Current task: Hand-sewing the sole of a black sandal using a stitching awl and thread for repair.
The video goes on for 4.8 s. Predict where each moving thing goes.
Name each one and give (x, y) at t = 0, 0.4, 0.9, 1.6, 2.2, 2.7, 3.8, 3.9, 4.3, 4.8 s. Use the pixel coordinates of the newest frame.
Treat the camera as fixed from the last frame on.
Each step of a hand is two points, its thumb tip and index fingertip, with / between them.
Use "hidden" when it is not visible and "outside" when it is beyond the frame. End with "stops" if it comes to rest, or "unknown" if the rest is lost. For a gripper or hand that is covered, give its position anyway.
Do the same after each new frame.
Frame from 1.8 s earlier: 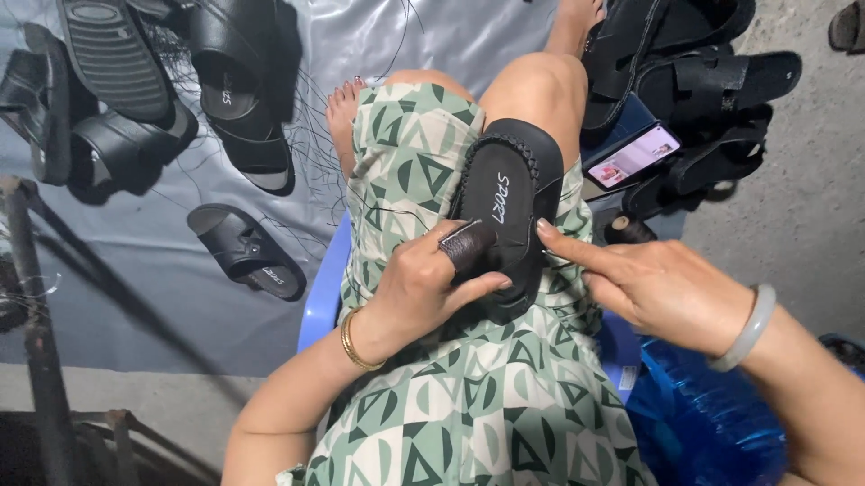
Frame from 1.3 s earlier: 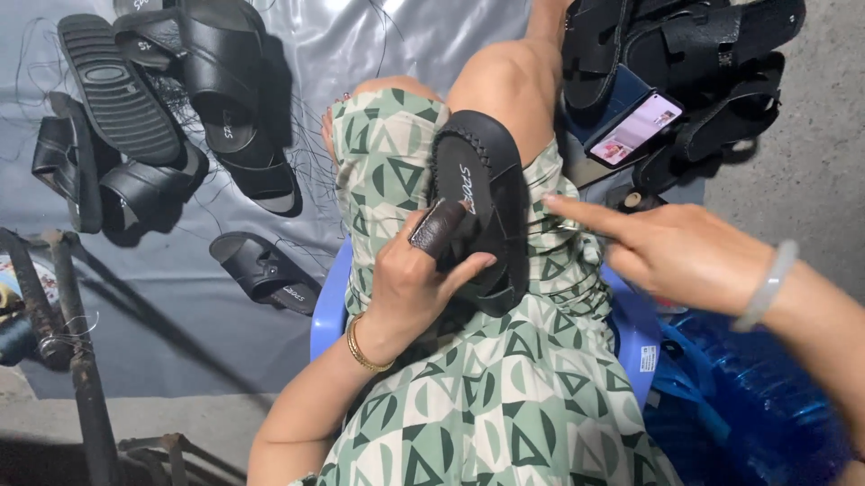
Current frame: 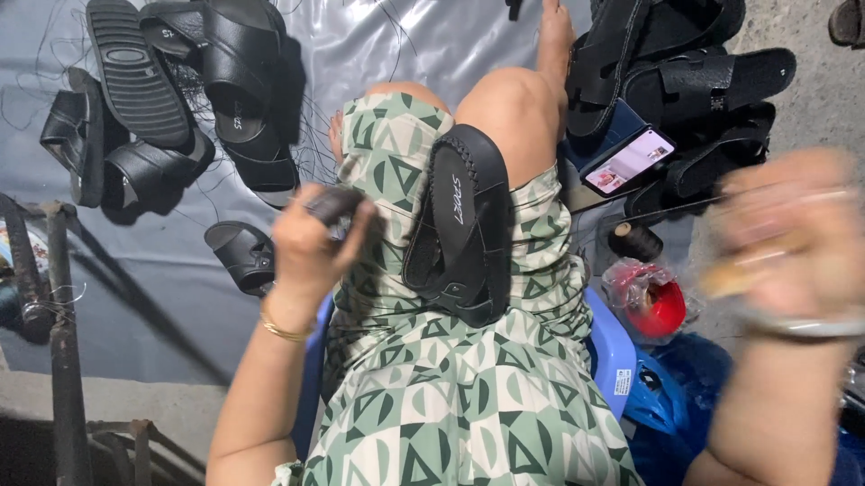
black SPORT sandal with stitched edge: (461, 224) (461, 224) (461, 224) (472, 219) (471, 216) (476, 208) (463, 219) (450, 214) (480, 217) (476, 218)
wooden-handled stitching awl: (737, 277) (555, 266) (581, 266) (556, 256) (554, 252) (562, 252) (530, 250) (527, 250) (515, 251) (677, 235)
black sewing thread: (595, 229) (409, 209) (524, 232) (401, 208) (402, 208) hidden (456, 240) (444, 240) (475, 240) (551, 232)
left hand: (371, 207)/(363, 210) (314, 151)/(334, 171) (290, 97)/(299, 124) (474, 269)/(421, 274) (472, 267)/(418, 270) (495, 282)/(480, 300) (439, 269)/(408, 278) (421, 307)/(398, 313) (452, 254)/(437, 253) (448, 256)/(427, 247)
right hand: (650, 242)/(647, 228) (535, 263)/(530, 242) (580, 229)/(583, 236) (546, 271)/(508, 238) (548, 268)/(505, 238) (558, 272)/(509, 236) (522, 272)/(511, 223) (525, 268)/(509, 214) (513, 260)/(495, 215) (673, 252)/(627, 206)

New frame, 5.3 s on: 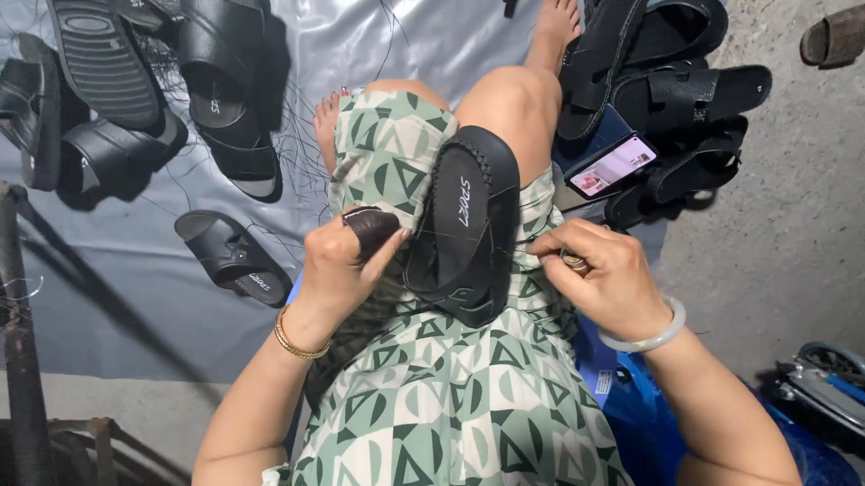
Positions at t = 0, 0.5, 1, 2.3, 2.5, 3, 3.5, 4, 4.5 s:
black SPORT sandal with stitched edge: (465, 225) (465, 225) (465, 225) (484, 227) (483, 225) (485, 231) (471, 219) (471, 205) (469, 212)
wooden-handled stitching awl: (573, 261) (790, 199) (575, 254) (561, 276) (557, 273) (555, 283) (554, 279) (545, 261) (528, 263)
black sewing thread: (511, 247) (589, 212) (531, 246) (520, 249) (519, 249) (506, 243) (492, 237) (478, 230) (469, 235)
left hand: (399, 232)/(392, 236) (326, 205)/(303, 224) (250, 75)/(257, 112) (477, 251)/(470, 248) (483, 238)/(470, 245) (483, 272)/(458, 291) (462, 269)/(435, 288) (483, 273)/(445, 300) (432, 236)/(421, 236)
right hand: (542, 254)/(532, 252) (751, 182)/(747, 183) (537, 248)/(554, 255) (518, 258)/(518, 257) (516, 256)/(518, 252) (523, 273)/(523, 268) (548, 284)/(505, 255) (536, 269)/(505, 240) (511, 270)/(515, 253)

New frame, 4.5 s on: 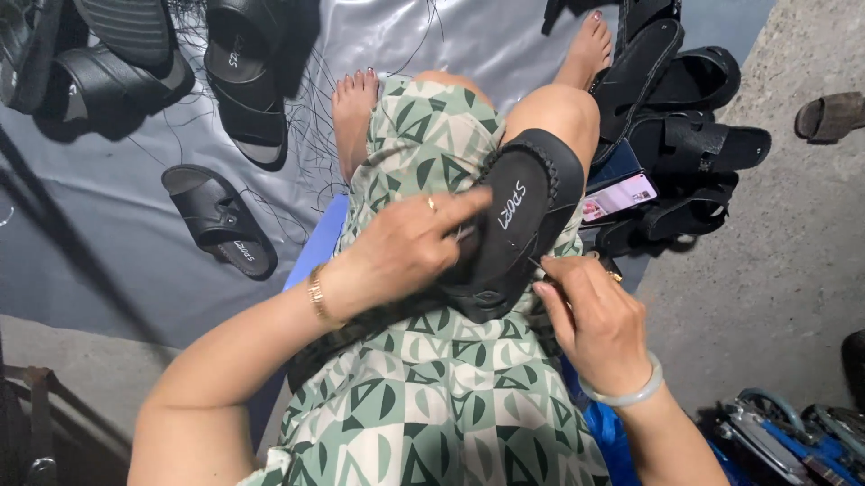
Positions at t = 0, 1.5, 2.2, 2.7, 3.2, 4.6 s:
wooden-handled stitching awl: (554, 281) (583, 281) (856, 272) (594, 304) (585, 282) (597, 277)
black sewing thread: (511, 246) (478, 221) (409, 165) (571, 265) hidden hidden
left hand: (474, 241)/(461, 239) (441, 215)/(436, 216) (333, 101)/(339, 118) (371, 28)/(355, 54) (503, 275)/(475, 258) (508, 277)/(463, 278)
right hand: (536, 285)/(542, 268) (565, 270)/(559, 256) (815, 242)/(827, 223) (597, 257)/(603, 278) (575, 287)/(555, 252) (591, 281)/(553, 243)

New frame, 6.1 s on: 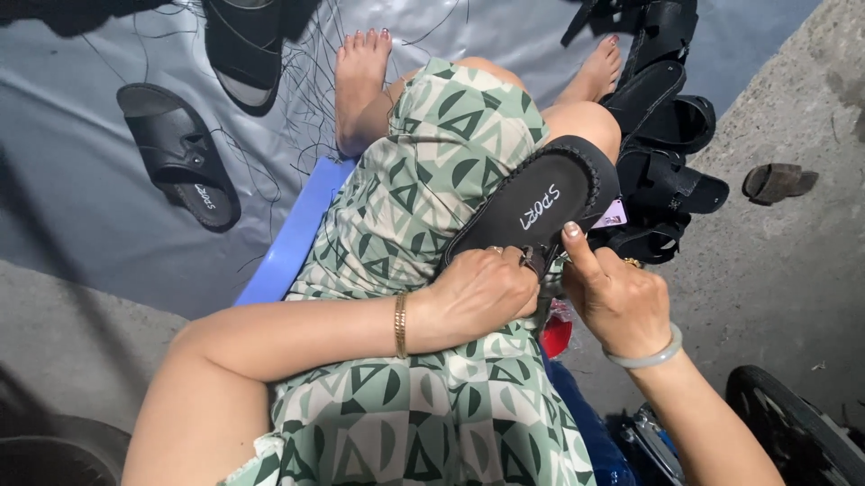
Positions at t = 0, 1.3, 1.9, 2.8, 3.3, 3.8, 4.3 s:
black SPORT sandal with stitched edge: (537, 216) (535, 232) (526, 232) stops
wooden-handled stitching awl: (578, 263) (640, 336) (592, 306) (594, 304) (711, 331) (639, 308) (670, 313)
black sewing thread: hidden (580, 299) (525, 240) (519, 237) (510, 225) (632, 264) (633, 262)
left hand: (532, 291)/(505, 293) (511, 229)/(478, 239) (479, 208)/(472, 208) (459, 175)/(451, 180) (435, 160)/(423, 162) (459, 21)/(460, 65) outside/(404, 14)
right hand: (581, 267)/(565, 228) (642, 326)/(622, 315) (575, 281)/(572, 274) (570, 278)/(568, 276) (743, 320)/(739, 315) (669, 288)/(660, 300) (701, 269)/(692, 276)

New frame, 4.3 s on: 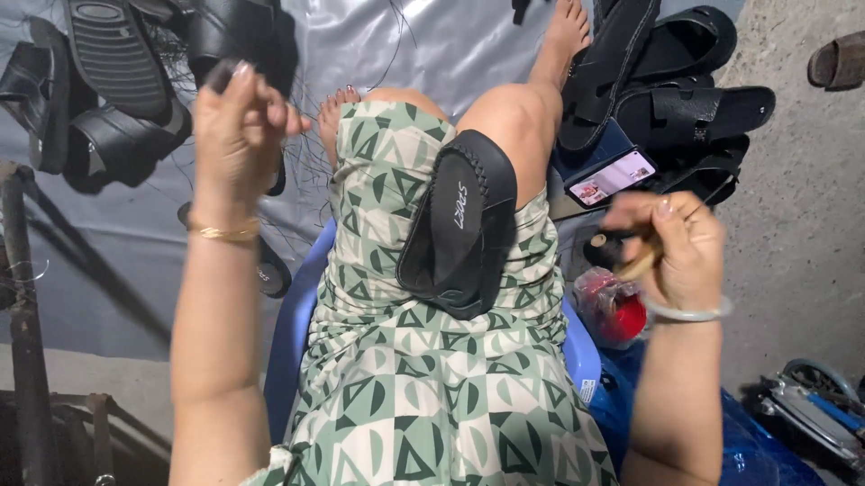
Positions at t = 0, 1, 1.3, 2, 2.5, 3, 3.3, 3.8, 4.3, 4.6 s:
black SPORT sandal with stitched edge: (459, 224) (516, 258) (500, 245) (470, 227) (469, 226) (461, 226) stops
wooden-handled stitching awl: (638, 262) (623, 237) (557, 239) (555, 272) (546, 278) (514, 269) (517, 279) (515, 271) (616, 300) (550, 275)
black sewing thread: (554, 223) (326, 270) (339, 255) (370, 219) (372, 222) (372, 227) (454, 249) (463, 242) (530, 270) (496, 258)
left hand: (257, 67)/(265, 88) (178, 162)/(142, 154) (468, 275)/(451, 282) (461, 283)/(462, 261) (462, 277)/(466, 268) (456, 279)/(439, 283) (411, 266)/(391, 275) (444, 269)/(438, 242) (472, 278)/(419, 266) (422, 241)/(407, 243)
right hand: (654, 205)/(650, 216) (591, 231)/(608, 187) (517, 213)/(517, 178) (544, 276)/(521, 240) (567, 275)/(498, 248) (512, 268)/(477, 230) (502, 277)/(497, 237) (505, 275)/(487, 239) (610, 304)/(601, 277) (523, 273)/(529, 258)

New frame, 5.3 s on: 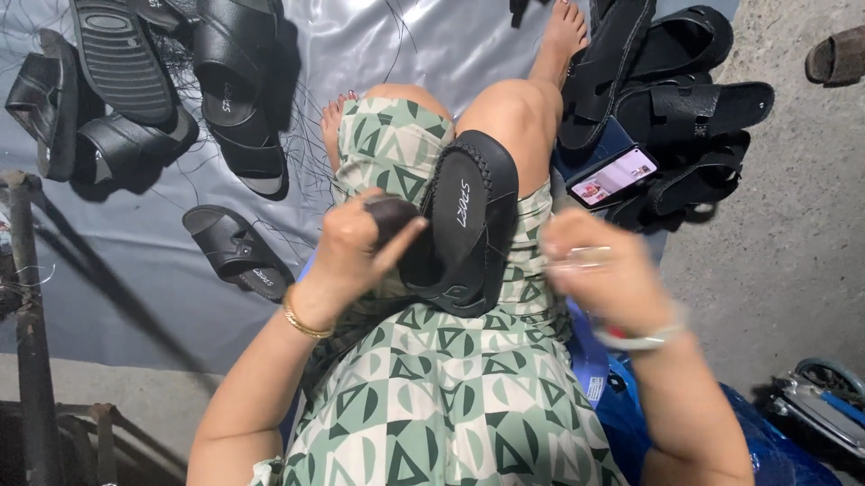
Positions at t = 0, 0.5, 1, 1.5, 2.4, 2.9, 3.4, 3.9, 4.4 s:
black SPORT sandal with stitched edge: (462, 223) (462, 223) (462, 223) (472, 215) (475, 207) (483, 205) (466, 217) (475, 214) (501, 213)
wooden-handled stitching awl: (581, 259) (551, 272) (596, 274) (552, 258) (539, 251) (529, 244) (528, 253) (522, 250) (645, 236)
black sewing thread: (520, 243) (410, 187) (531, 234) (390, 210) hidden hidden (465, 242) (474, 235) (571, 237)
left hand: (413, 220)/(405, 217) (304, 113)/(327, 136) (288, 92)/(294, 126) (484, 278)/(429, 272) (495, 271)/(465, 278) (490, 266)/(478, 280) (439, 270)/(428, 273) (454, 253)/(448, 254) (513, 271)/(463, 242)
right hand: (569, 260)/(561, 243) (532, 266)/(542, 241) (607, 222)/(606, 222) (535, 266)/(511, 233) (551, 250)/(501, 217) (543, 239)/(490, 209) (528, 253)/(497, 212) (521, 254)/(500, 213) (643, 252)/(632, 228)

